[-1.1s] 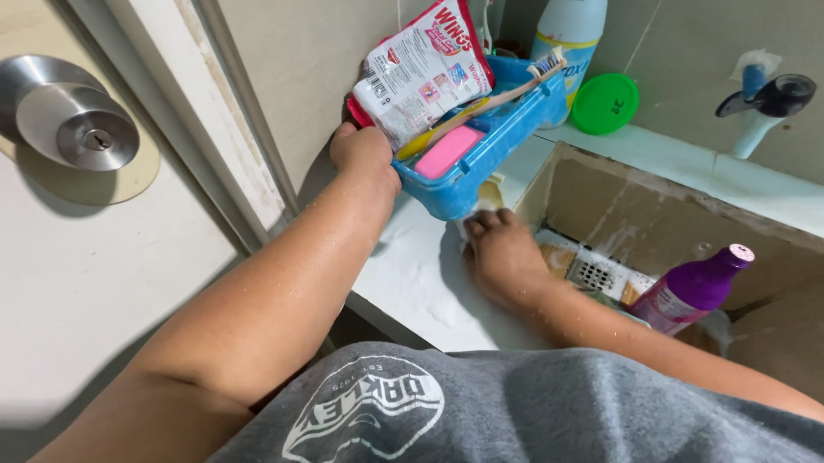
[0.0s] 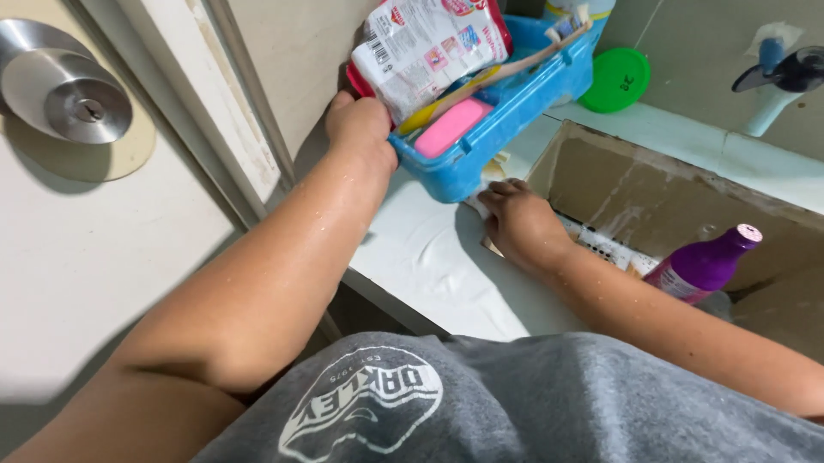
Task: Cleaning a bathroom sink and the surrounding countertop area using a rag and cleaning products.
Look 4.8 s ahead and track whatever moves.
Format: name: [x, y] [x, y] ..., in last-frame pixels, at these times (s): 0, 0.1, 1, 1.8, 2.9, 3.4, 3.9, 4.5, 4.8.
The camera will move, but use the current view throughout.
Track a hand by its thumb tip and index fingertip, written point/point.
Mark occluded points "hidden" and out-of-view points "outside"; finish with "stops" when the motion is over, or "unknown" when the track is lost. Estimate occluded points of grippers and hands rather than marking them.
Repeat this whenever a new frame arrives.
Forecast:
blue soap tray with toiletries: [489, 116] [477, 143] [439, 219] stops
soapy white and yellow rag: [489, 180] [496, 190] [535, 159] [519, 162] [531, 156] [523, 157] [516, 160] [513, 151] [513, 160]
crumpled clear plastic wrapper: hidden hidden [470, 120] [480, 101] [481, 85] [477, 114] [446, 182] [446, 182] hidden
blue razor: hidden hidden hidden hidden [490, 151] [490, 151] [490, 151] [490, 151] [506, 164]
round yellow plastic dish: hidden hidden [479, 140] [479, 140] [479, 140] [479, 140] [479, 140] [479, 140] [454, 135]
left hand: [378, 102]/[375, 72] [374, 123]/[372, 97] [374, 201]/[376, 168] [491, 145]/[502, 128] [482, 43]/[489, 13] [431, 142]/[450, 105] [418, 160]/[424, 157] [456, 189]/[466, 178] [487, 168]/[490, 165]
right hand: [487, 221]/[476, 201] [506, 224]/[496, 201] [534, 162]/[541, 150] [525, 181]/[525, 173] [534, 180]/[531, 162] [527, 181]/[519, 164] [520, 181]/[513, 166] [517, 150]/[513, 137] [521, 182]/[515, 172]

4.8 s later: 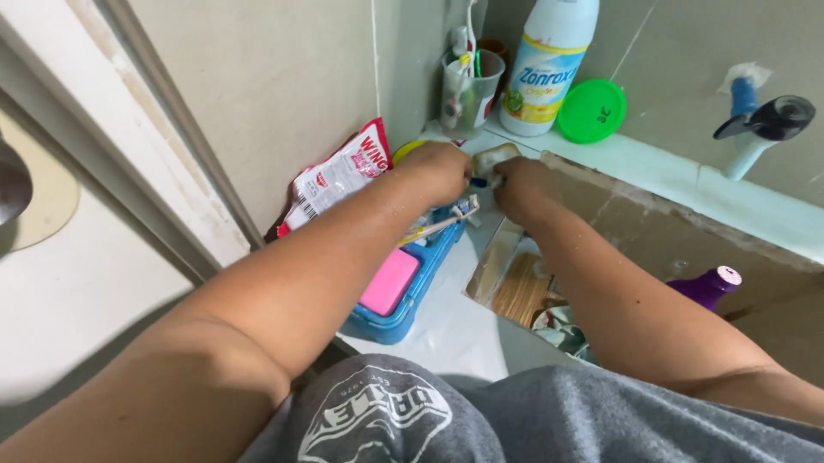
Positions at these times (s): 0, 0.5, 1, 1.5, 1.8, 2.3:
soapy white and yellow rag: [493, 161] [495, 148] [532, 153] stops
blue razor: [478, 183] [479, 171] [466, 183] [458, 116] [470, 138] [456, 130]
round yellow plastic dish: [415, 154] [416, 147] [414, 157] [429, 149] stops
left hand: [461, 178]/[465, 173] [461, 182]/[465, 148] [444, 178]/[447, 151] [440, 178]/[441, 173] [444, 176]/[446, 171] [448, 177]/[450, 173]
right hand: [502, 186]/[496, 173] [501, 184]/[487, 163] [456, 158]/[454, 148] [456, 136]/[461, 115] [464, 138]/[473, 118] [461, 157]/[466, 137]

